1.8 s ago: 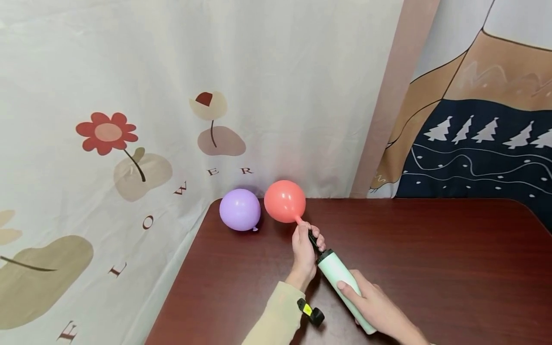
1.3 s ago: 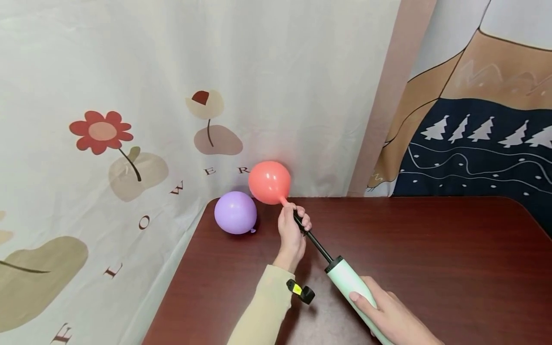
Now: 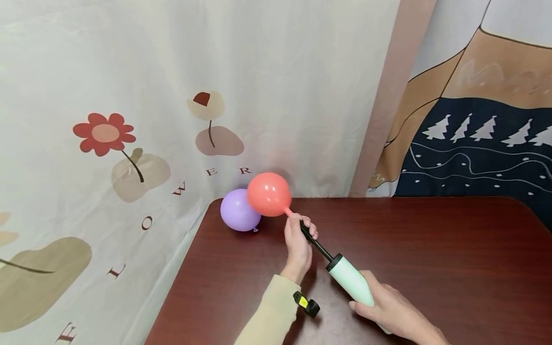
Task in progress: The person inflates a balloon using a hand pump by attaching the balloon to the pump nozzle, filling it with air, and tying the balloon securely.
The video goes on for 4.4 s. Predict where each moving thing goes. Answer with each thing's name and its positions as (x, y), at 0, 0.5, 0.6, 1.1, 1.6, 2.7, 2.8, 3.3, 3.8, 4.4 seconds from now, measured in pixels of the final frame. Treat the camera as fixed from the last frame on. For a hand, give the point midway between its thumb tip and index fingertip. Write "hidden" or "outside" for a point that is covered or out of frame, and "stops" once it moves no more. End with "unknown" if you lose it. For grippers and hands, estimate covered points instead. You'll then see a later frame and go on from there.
red balloon: (269, 195) (278, 193) (264, 189) (271, 191) (280, 198) (283, 198) (279, 197) (270, 186) (283, 195) (265, 186)
mint green hand pump: (348, 279) (339, 275) (345, 280) (350, 285) (336, 277) (338, 279) (340, 280) (349, 283) (340, 276) (348, 291)
left hand: (293, 217) (294, 218) (287, 213) (292, 217) (297, 222) (302, 227) (297, 223) (291, 212) (302, 224) (286, 212)
right hand: (344, 291) (335, 286) (342, 292) (346, 299) (332, 288) (333, 290) (335, 292) (345, 296) (330, 283) (345, 303)

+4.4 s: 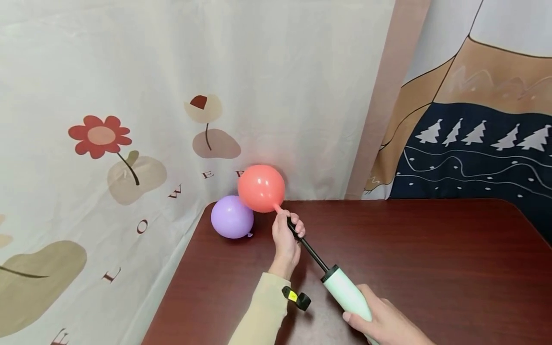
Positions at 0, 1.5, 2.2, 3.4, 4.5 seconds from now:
red balloon: (261, 189) (283, 201) (283, 196) (284, 192) (323, 201)
mint green hand pump: (344, 292) (338, 282) (339, 282) (402, 283) (459, 278)
left hand: (282, 214) (301, 229) (298, 223) (294, 224) (304, 239)
right hand: (341, 305) (332, 289) (332, 288) (399, 291) (459, 288)

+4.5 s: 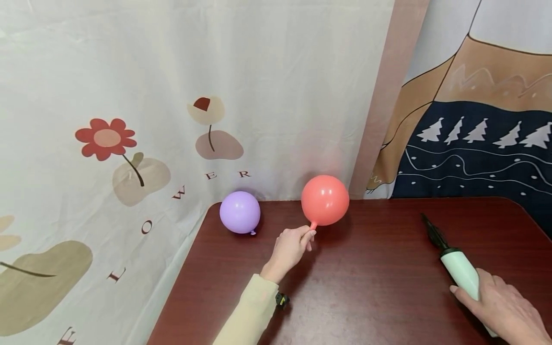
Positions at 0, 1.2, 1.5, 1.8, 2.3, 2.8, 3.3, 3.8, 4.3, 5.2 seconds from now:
red balloon: (325, 200) (357, 217) (359, 218) (360, 219) (355, 218) (360, 213) (364, 210) (338, 212) (329, 232) (309, 257)
mint green hand pump: (462, 276) (473, 283) stops
left hand: (306, 238) (324, 249) (325, 252) (330, 255) (334, 255) (326, 265) (330, 274) (334, 277) (327, 250) (329, 260)
right hand: (462, 286) (346, 245) (334, 243) (333, 243) (332, 233) (344, 226) (362, 224) (340, 233) (332, 255) (333, 264)

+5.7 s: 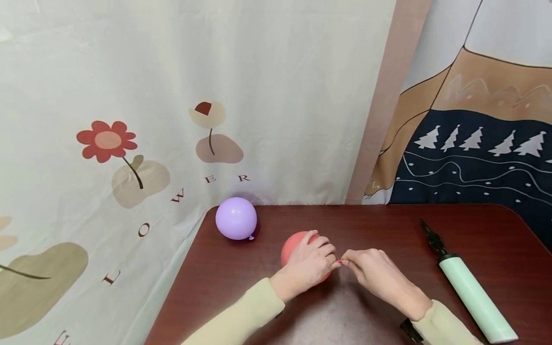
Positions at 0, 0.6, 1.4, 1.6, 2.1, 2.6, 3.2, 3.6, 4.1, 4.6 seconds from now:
red balloon: (303, 253) (295, 248) (297, 243) (303, 244) (309, 251) (292, 239) (315, 272) (319, 291) (320, 299) (325, 275)
left hand: (328, 262) (317, 261) (322, 244) (329, 247) (336, 263) (317, 241) (340, 262) (343, 266) (324, 241) (308, 217)
right hand: (335, 267) (345, 264) (351, 264) (348, 263) (347, 265) (369, 260) (378, 226) (367, 207) (353, 222) (348, 237)

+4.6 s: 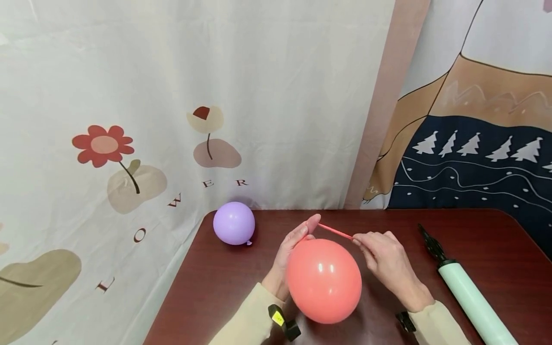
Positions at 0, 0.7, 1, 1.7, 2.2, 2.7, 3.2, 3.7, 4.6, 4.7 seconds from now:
red balloon: (324, 281) (326, 287) (322, 288) (313, 271) (318, 279) (327, 300) (324, 305) (327, 307) (332, 305) (332, 304)
left hand: (306, 222) (317, 231) (326, 242) (332, 260) (329, 258) (323, 256) (320, 260) (322, 264) (331, 267) (331, 266)
right hand: (347, 243) (339, 261) (333, 263) (335, 261) (334, 253) (326, 255) (322, 261) (324, 267) (332, 270) (333, 270)

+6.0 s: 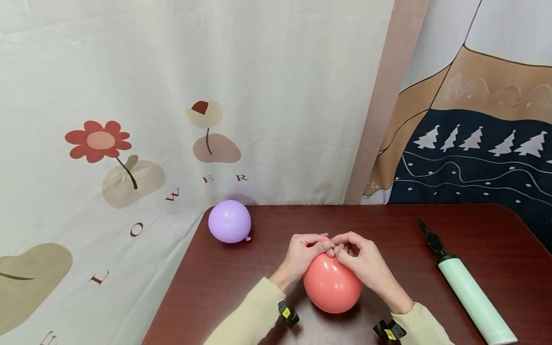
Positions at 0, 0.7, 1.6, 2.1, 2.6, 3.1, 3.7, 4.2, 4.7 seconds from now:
red balloon: (332, 282) (334, 286) (335, 283) (334, 282) (332, 286) (330, 288) (326, 276) (326, 272) (322, 260)
right hand: (326, 248) (323, 249) (332, 255) (331, 257) (331, 256) (329, 260) (331, 257) (330, 253) (331, 250)

